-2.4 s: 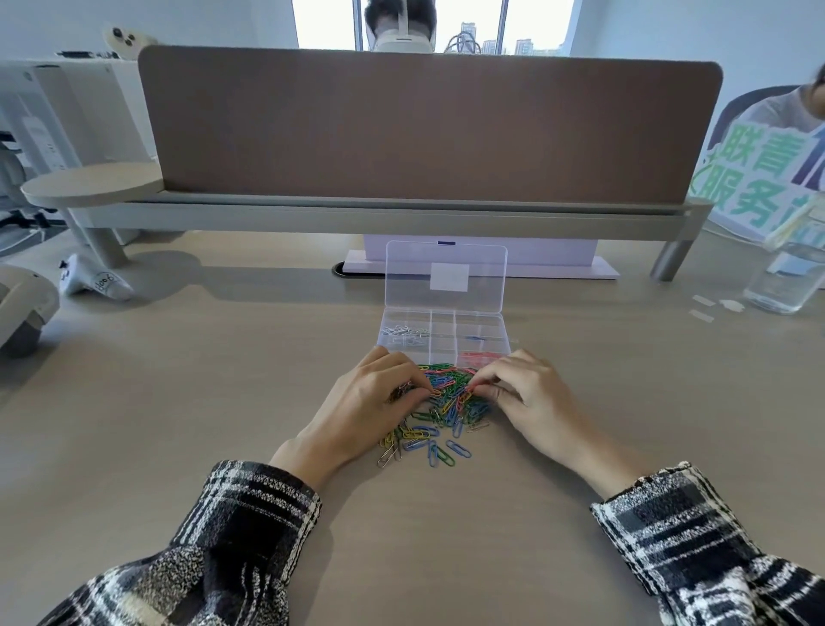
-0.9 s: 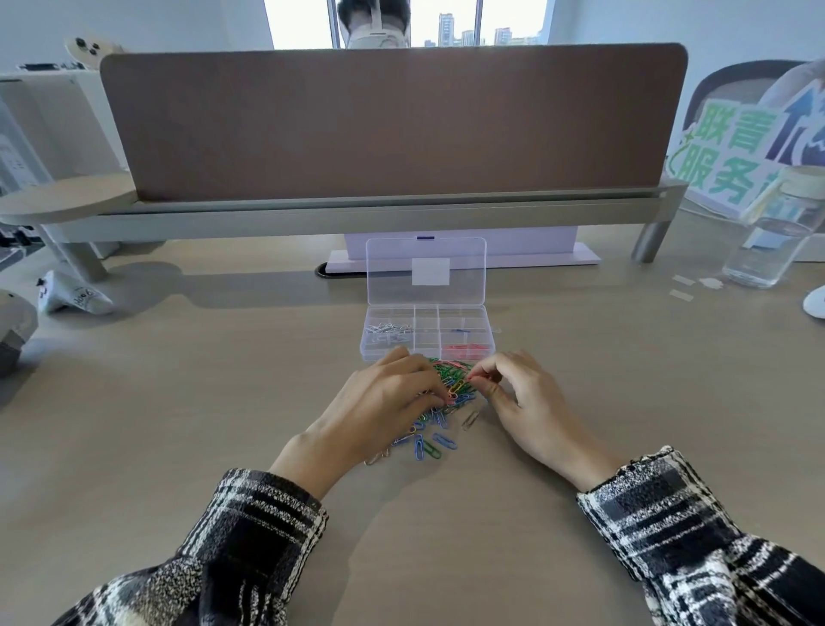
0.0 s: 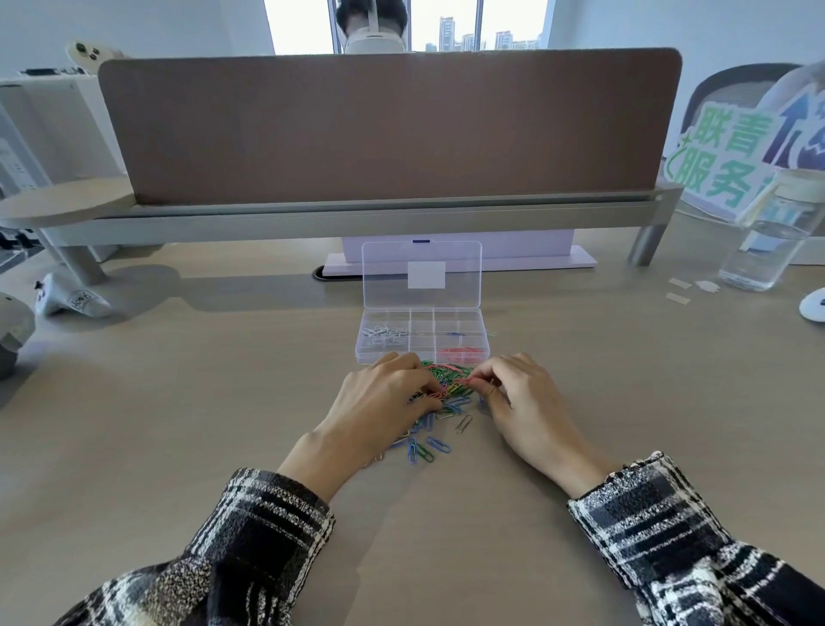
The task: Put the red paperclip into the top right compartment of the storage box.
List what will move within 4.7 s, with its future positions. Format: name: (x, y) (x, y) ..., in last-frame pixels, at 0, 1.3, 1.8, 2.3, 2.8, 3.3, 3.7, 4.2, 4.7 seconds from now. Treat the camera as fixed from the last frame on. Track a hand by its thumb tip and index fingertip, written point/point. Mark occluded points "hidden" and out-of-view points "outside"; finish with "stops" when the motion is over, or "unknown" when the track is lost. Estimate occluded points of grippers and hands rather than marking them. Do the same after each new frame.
red paperclip: (463, 382) (457, 375) (455, 383) (452, 347) hidden hidden hidden hidden hidden
red paperclip: hidden hidden hidden hidden (415, 370) (418, 369) (418, 372) (427, 357) (430, 359)
left hand: (444, 391)/(442, 383) (449, 378)/(454, 377) (448, 388)/(449, 383) (383, 354)/(395, 346) (396, 371)/(400, 366) (386, 364)/(391, 368) (407, 372)/(413, 375) (381, 386)/(387, 379) (389, 380)/(382, 378)
right hand: (471, 382)/(472, 383) (468, 377)/(460, 368) (461, 386)/(453, 379) (458, 341)/(455, 338) (422, 386)/(427, 376) (436, 372)/(430, 365) (426, 372)/(419, 367) (435, 359)/(436, 362) (439, 363)/(439, 365)

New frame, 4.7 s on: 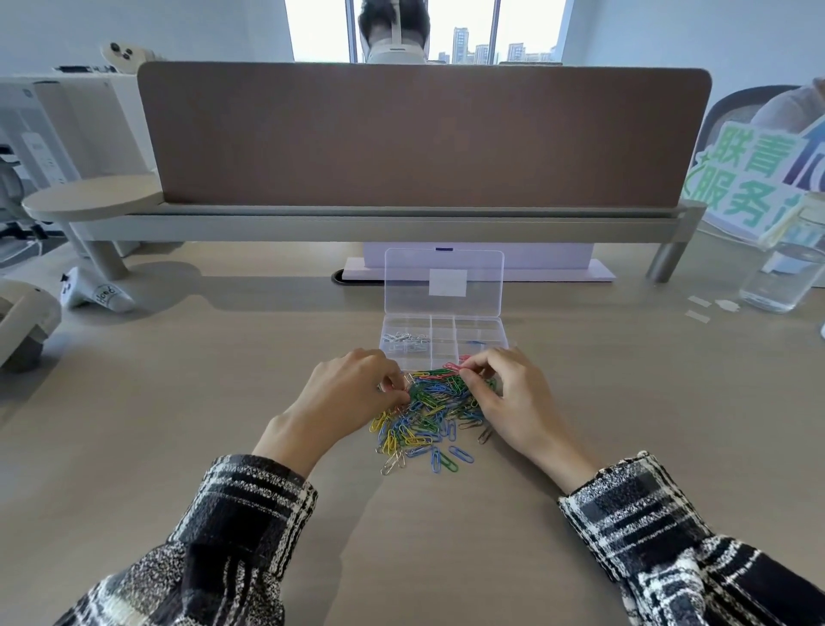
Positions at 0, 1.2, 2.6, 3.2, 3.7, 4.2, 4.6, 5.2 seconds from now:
red paperclip: (454, 368) (440, 375) (456, 356) (459, 354) (452, 363) (496, 344) (493, 355) hidden
red paperclip: hidden (432, 375) (446, 373) (453, 374) (436, 363) (463, 348) hidden hidden
left hand: (411, 387)/(404, 385) (433, 378)/(438, 381) (439, 360)/(442, 366) (448, 362)/(447, 368) (424, 353)/(428, 356) (458, 339)/(462, 340) (478, 326)/(478, 335) (428, 371)/(430, 371)
right hand: (463, 372)/(463, 374) (445, 379)/(443, 376) (460, 361)/(462, 365) (462, 359)/(464, 363) (459, 369)/(463, 371) (503, 350)/(503, 352) (506, 353)/(498, 347) (472, 372)/(468, 372)

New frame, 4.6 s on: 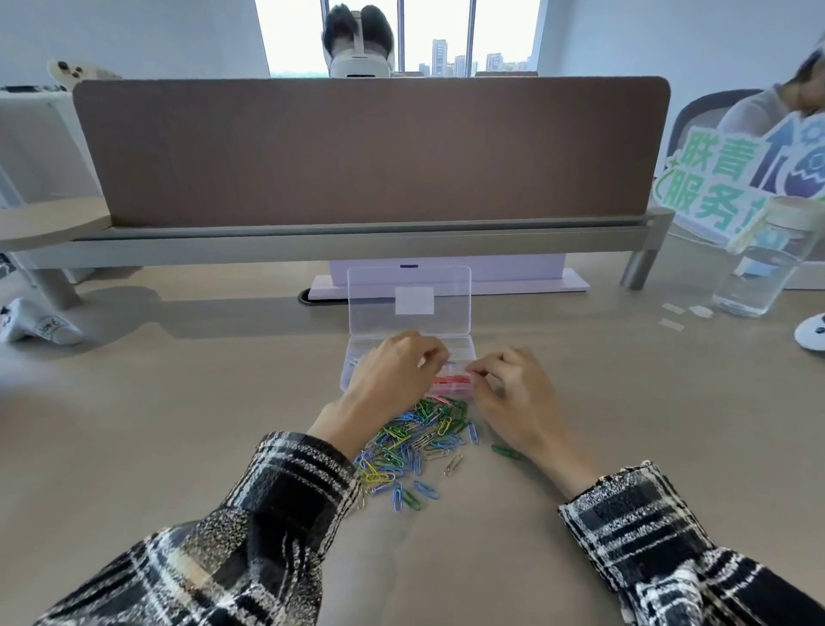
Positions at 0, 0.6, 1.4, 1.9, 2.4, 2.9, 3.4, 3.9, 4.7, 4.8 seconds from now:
red paperclip: hidden hidden hidden hidden hidden hidden (408, 402) (410, 392) (417, 383) (417, 382)
left hand: (443, 348)/(444, 357) (392, 399)/(395, 397) (383, 389)/(388, 390) (379, 391)/(390, 392) (378, 388)/(387, 390) (382, 386)/(389, 387) (380, 385)/(387, 386) (380, 382)/(388, 384) (408, 401)/(402, 389) (417, 401)/(414, 393)
right hand: (475, 375)/(467, 368) (438, 398)/(435, 397) (419, 397)/(420, 404) (414, 401)/(416, 402) (422, 398)/(416, 397) (420, 391)/(418, 388) (409, 401)/(408, 397) (412, 387)/(418, 393) (420, 374)/(412, 377) (419, 373)/(413, 377)

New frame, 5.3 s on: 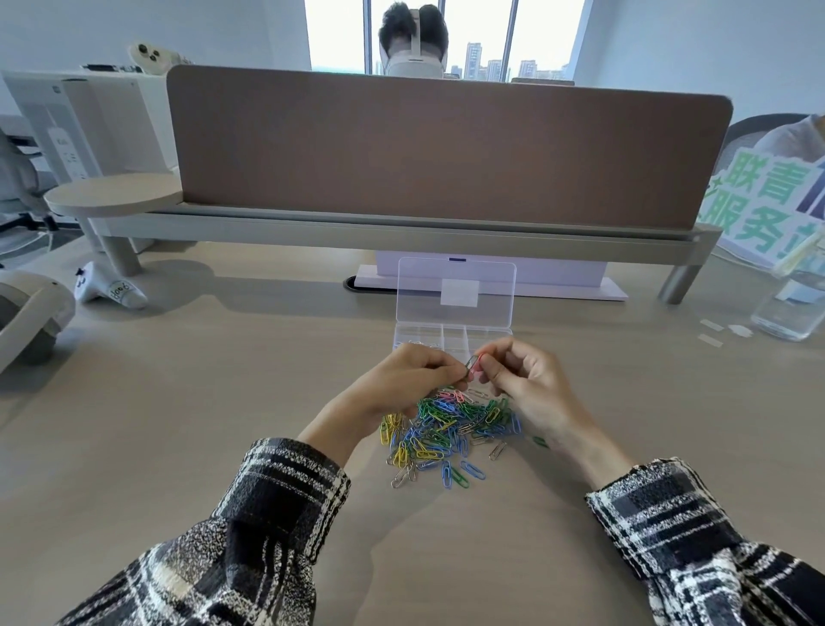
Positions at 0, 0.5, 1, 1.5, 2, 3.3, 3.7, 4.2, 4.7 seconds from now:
silver paperclip: (469, 365) (445, 371) hidden hidden hidden hidden hidden hidden hidden
left hand: (461, 369)/(468, 384) (440, 370)/(440, 375) (444, 384)/(447, 380) (447, 372)/(447, 375) (421, 350)/(426, 351) (393, 370)/(392, 368) (409, 378)/(403, 375) (402, 379)/(403, 380) (408, 383)/(404, 384)
right hand: (478, 362)/(474, 360) (482, 371)/(477, 373) (469, 394)/(447, 388) (457, 379)/(455, 377) (494, 353)/(493, 353) (460, 382)/(452, 383) (454, 391)/(450, 387) (455, 383)/(456, 385) (464, 388)/(461, 393)

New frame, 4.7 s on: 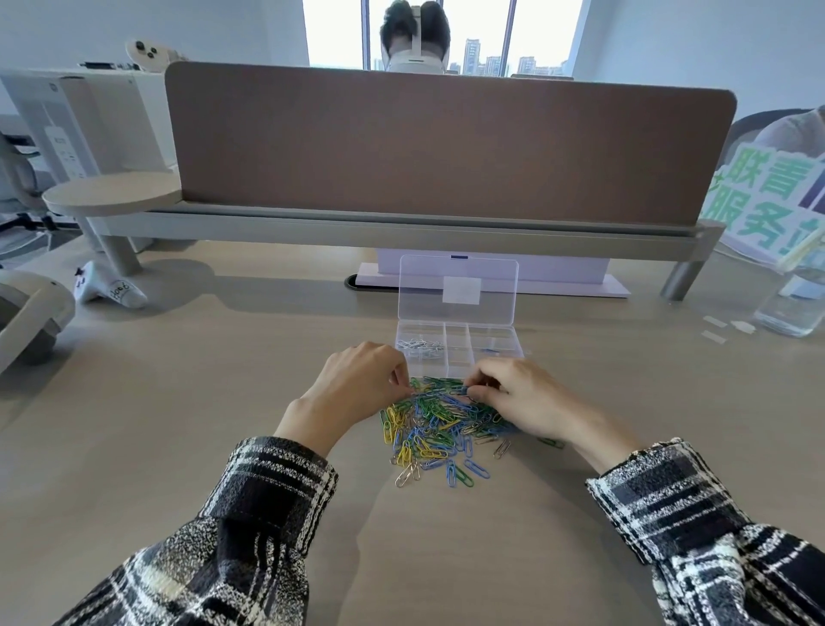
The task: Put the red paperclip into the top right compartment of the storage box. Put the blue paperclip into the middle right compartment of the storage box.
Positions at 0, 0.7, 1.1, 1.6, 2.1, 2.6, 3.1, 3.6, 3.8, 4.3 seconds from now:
red paperclip: hidden (456, 370) (456, 370) (443, 374) (505, 353) hidden hidden hidden hidden hidden
left hand: (411, 381)/(407, 383) (453, 373)/(455, 374) (454, 366)/(450, 371) (433, 367)/(435, 369) (496, 348)/(499, 347) (430, 364)/(445, 364) (381, 384)/(388, 377) (384, 395)/(394, 392) (390, 395)/(404, 390) (396, 413)/(405, 403)
right hand: (467, 386)/(465, 392) (462, 369)/(457, 374) (464, 371)/(458, 372) (475, 387)/(470, 386) (526, 392)/(523, 396) (525, 394)/(521, 403) (499, 390)/(490, 389) (532, 418)/(528, 413) (499, 428)/(495, 426) (489, 421)/(486, 418)

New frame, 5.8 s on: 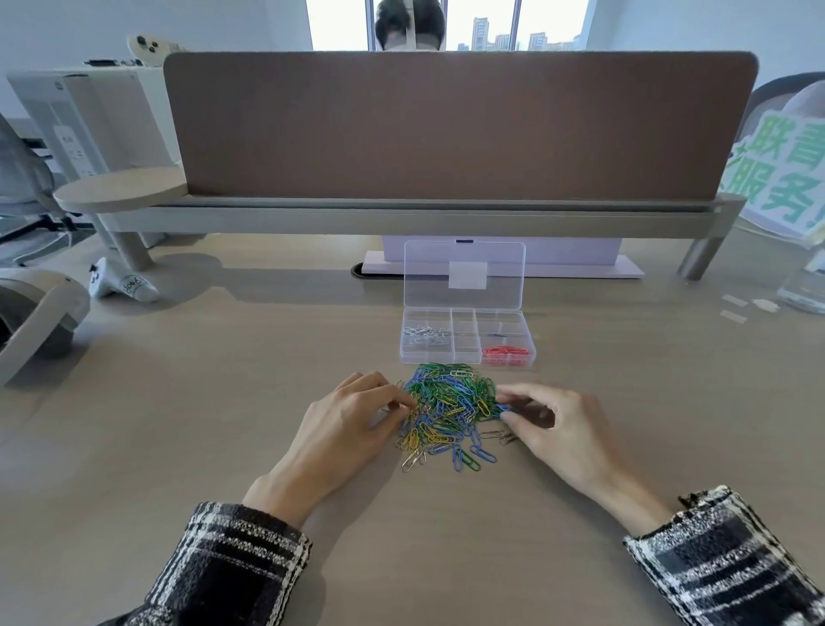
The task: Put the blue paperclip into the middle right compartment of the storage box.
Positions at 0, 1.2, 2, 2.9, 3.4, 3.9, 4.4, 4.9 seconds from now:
blue paperclip: (501, 408) (504, 388) (466, 394) (477, 387) (464, 395) (455, 408) (454, 401) (453, 400)
left hand: (406, 406)/(416, 401) (427, 403)/(430, 404) (439, 398)/(445, 387) (424, 388)/(428, 371) (437, 400)/(447, 397) (412, 385)/(430, 379) (430, 397)/(442, 395) (439, 397)/(445, 397)
right hand: (503, 418)/(492, 394) (504, 393)/(498, 394) (458, 400)/(457, 395) (469, 392)/(467, 390) (455, 401)/(453, 394) (451, 413)/(454, 403) (447, 403)/(449, 398) (464, 397)/(446, 387)

